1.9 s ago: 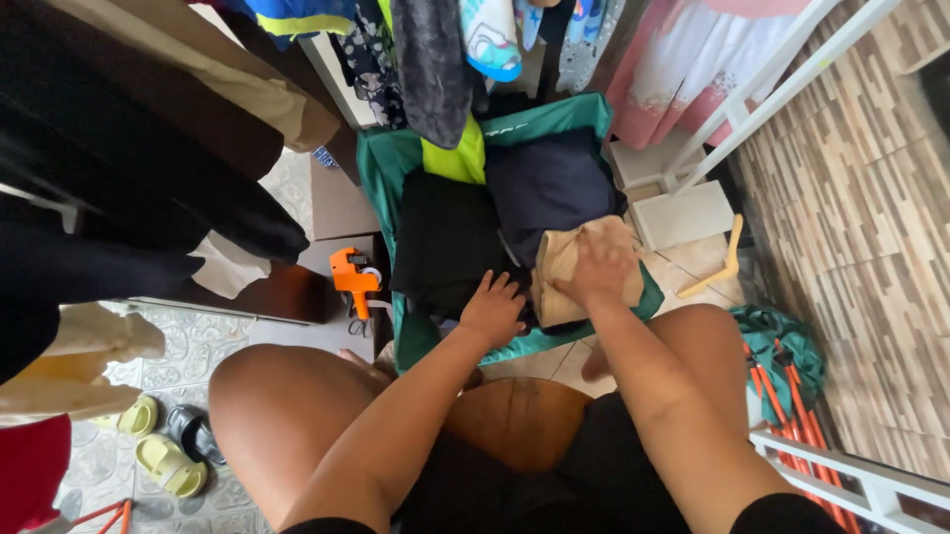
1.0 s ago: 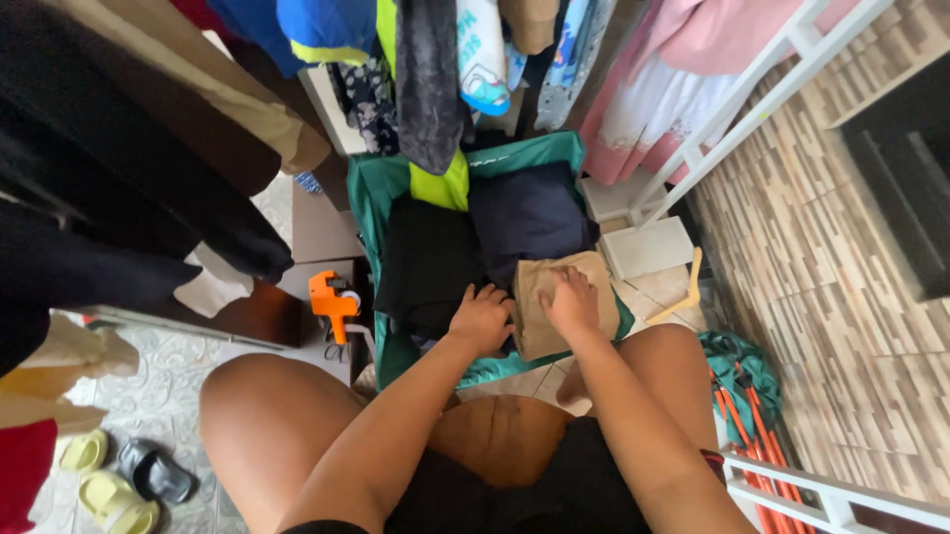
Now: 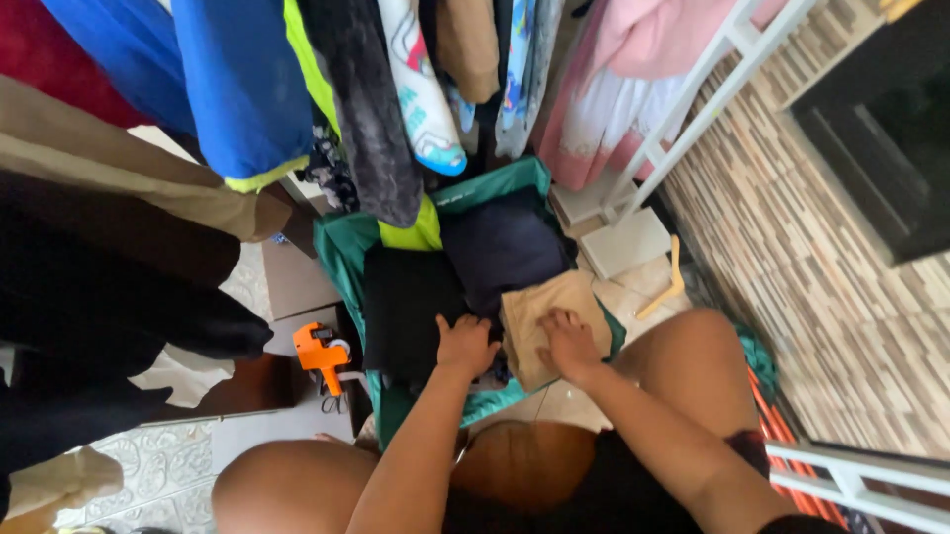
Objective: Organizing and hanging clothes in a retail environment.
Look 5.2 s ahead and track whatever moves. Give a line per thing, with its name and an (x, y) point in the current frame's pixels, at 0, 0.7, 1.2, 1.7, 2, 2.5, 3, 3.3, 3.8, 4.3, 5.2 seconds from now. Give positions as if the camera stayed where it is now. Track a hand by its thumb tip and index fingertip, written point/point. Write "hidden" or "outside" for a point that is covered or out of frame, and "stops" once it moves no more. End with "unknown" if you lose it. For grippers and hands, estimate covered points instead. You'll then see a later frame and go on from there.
pink buttoned jacket: (661, 37) (661, 37) (661, 37) outside outside outside (810, 35) (740, 315) (520, 393) (480, 390) (480, 382)
wooden clothes hanger: hidden hidden hidden outside outside outside outside (700, 93) (469, 267) (507, 318) (512, 337)
left hand: (496, 343)/(487, 323) (490, 325)/(482, 316) (502, 318)/(487, 310) outside outside outside outside (438, 267)/(447, 227) (419, 310)/(394, 320) (430, 326)/(429, 322) (443, 323)/(444, 317)
right hand: (541, 348)/(539, 323) (526, 340)/(538, 316) (527, 332)/(542, 315) outside outside outside outside (816, 212)/(802, 184) (573, 306)/(563, 278) (517, 319)/(528, 289) (509, 344)/(523, 339)

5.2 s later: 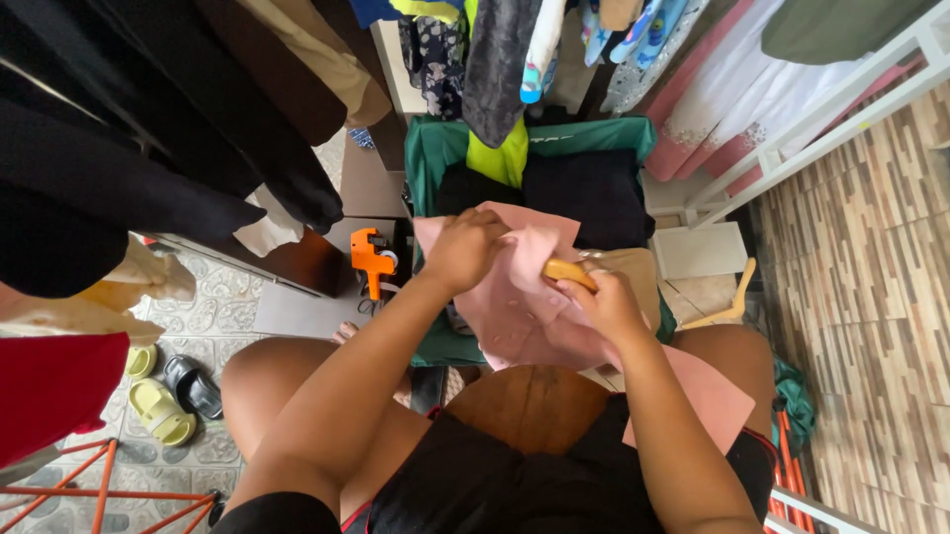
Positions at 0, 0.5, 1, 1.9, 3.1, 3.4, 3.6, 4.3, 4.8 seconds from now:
pink buttoned jacket: (531, 300) (540, 299) (533, 294) (521, 282) (507, 273) (503, 270) (502, 271) (508, 273) (513, 274)
wooden clothes hanger: (572, 273) (567, 264) (563, 255) (559, 242) (550, 242) stops
left hand: (508, 242)/(510, 238) (534, 266)/(537, 265) (499, 223)/(505, 221) (515, 321)/(520, 288) (531, 307)/(528, 304) (534, 300)/(533, 297) (538, 299)/(533, 297) (515, 290)/(512, 290) (513, 279)/(512, 281)
right hand: (563, 284)/(578, 284) (563, 281)/(563, 287) (569, 269)/(584, 249) (542, 281)/(547, 276) (533, 308)/(537, 299) (539, 301)/(545, 294) (541, 302)/(547, 294) (517, 309)/(512, 303) (531, 295)/(535, 286)

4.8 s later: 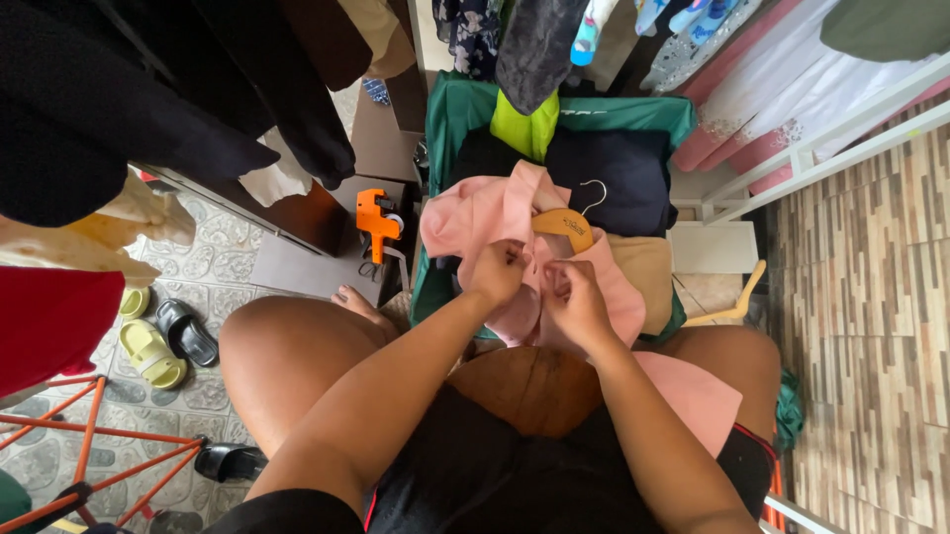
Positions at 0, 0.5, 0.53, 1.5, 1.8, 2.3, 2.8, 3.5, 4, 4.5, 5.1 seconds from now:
left hand: (527, 257)/(525, 260) (535, 254)/(536, 244) (537, 265)/(538, 254) (541, 292)/(539, 292) (536, 300)/(539, 297) (542, 291)/(541, 285) (545, 290)/(546, 286) (546, 263)/(550, 248) (558, 274)/(550, 278) (564, 251)/(555, 263) (563, 262)/(551, 271)
right hand: (544, 275)/(549, 266) (556, 277)/(562, 285) (557, 277)/(562, 286) (546, 292)/(548, 292) (549, 300)/(552, 297) (547, 286)/(555, 290) (552, 287)/(560, 287) (564, 272)/(567, 271) (554, 286)/(558, 284) (571, 273)/(577, 264) (561, 263)/(578, 264)

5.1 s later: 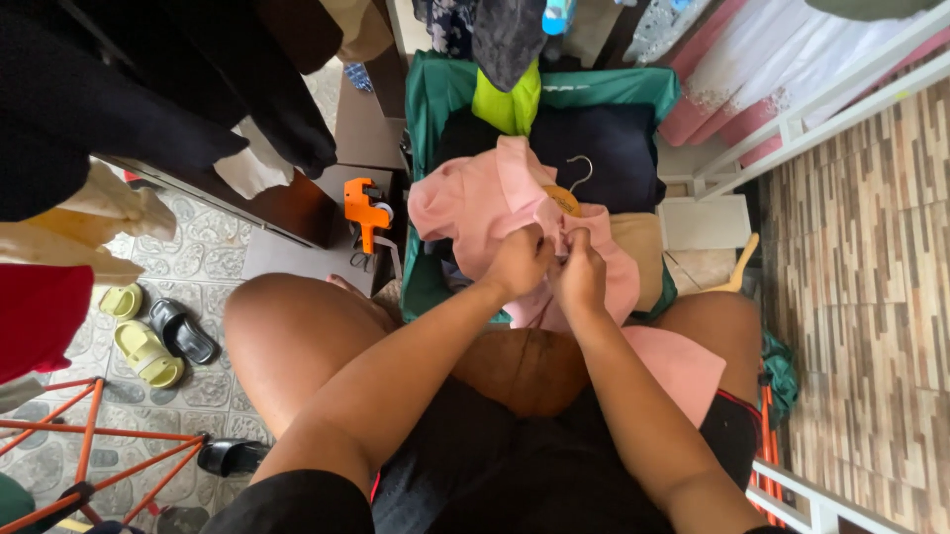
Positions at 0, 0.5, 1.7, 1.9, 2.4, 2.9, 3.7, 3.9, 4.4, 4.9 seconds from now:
pink buttoned jacket: (517, 220) (519, 223) (527, 223) (529, 221) (529, 221) (527, 220) (537, 222) (537, 223) (538, 218) (528, 221)
left hand: (554, 242)/(542, 252) (541, 237)/(536, 250) (545, 262)/(542, 253) (541, 268)/(541, 256) (543, 261)/(548, 263) (552, 255)/(557, 258) (530, 241)/(527, 256) (529, 242)/(529, 252) (550, 231)/(562, 234) (556, 265)/(560, 261)
right hand: (552, 244)/(569, 244) (559, 255)/(561, 245) (555, 250)/(559, 245) (549, 252)/(553, 246) (553, 258)/(557, 239) (560, 252)/(572, 240) (546, 260)/(545, 262) (550, 252)/(555, 246) (556, 261)/(555, 270) (575, 242)/(577, 252)

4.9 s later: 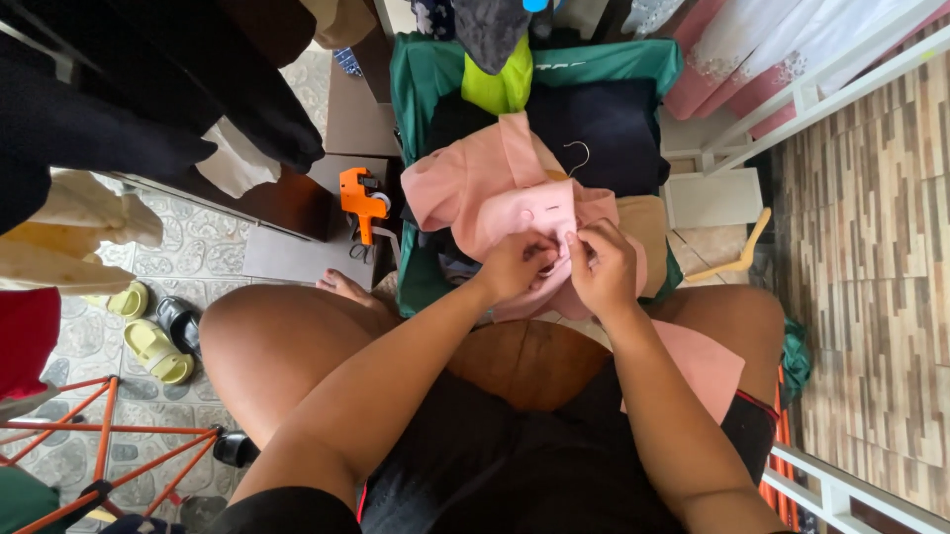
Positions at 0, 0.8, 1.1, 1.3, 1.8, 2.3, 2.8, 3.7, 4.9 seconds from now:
pink buttoned jacket: (520, 211) (521, 213) (522, 215) (521, 212) (519, 212) (511, 213) (514, 214) (534, 219) (530, 231)
left hand: (551, 255)/(556, 250) (553, 255)/(551, 246) (551, 262)/(548, 256) (552, 263)/(551, 257) (544, 263)/(545, 255) (543, 261)/(545, 268) (529, 261)/(537, 262) (523, 234)/(519, 244) (411, 195)/(405, 203)
right hand: (568, 233)/(571, 243) (561, 243)/(559, 244) (554, 254)/(564, 247) (552, 262)/(560, 241) (557, 251)/(564, 235) (553, 251)/(557, 244) (549, 247)/(551, 242) (542, 253)/(534, 260) (615, 252)/(620, 238)

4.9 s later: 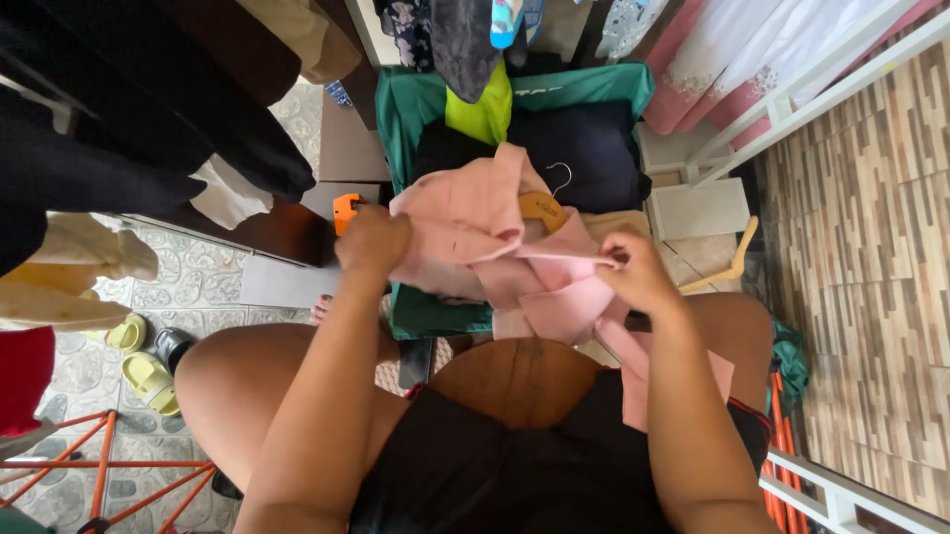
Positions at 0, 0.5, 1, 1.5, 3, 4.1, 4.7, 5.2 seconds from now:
pink buttoned jacket: (512, 252) (509, 244) (508, 264) (503, 266) (476, 249) stops
wooden clothes hanger: (543, 209) (543, 209) (543, 209) (543, 209) (577, 120) (708, 222) outside outside
left hand: (397, 222)/(392, 230) (489, 251)/(492, 247) (518, 217)/(519, 212) (452, 183)/(445, 183) (573, 249)/(562, 257) (679, 257)/(692, 238) outside outside
right hand: (599, 268)/(602, 255) (505, 305)/(522, 299) (536, 237)/(542, 225) (556, 247)/(562, 241) (563, 157)/(586, 134) (665, 232)/(669, 224) outside outside

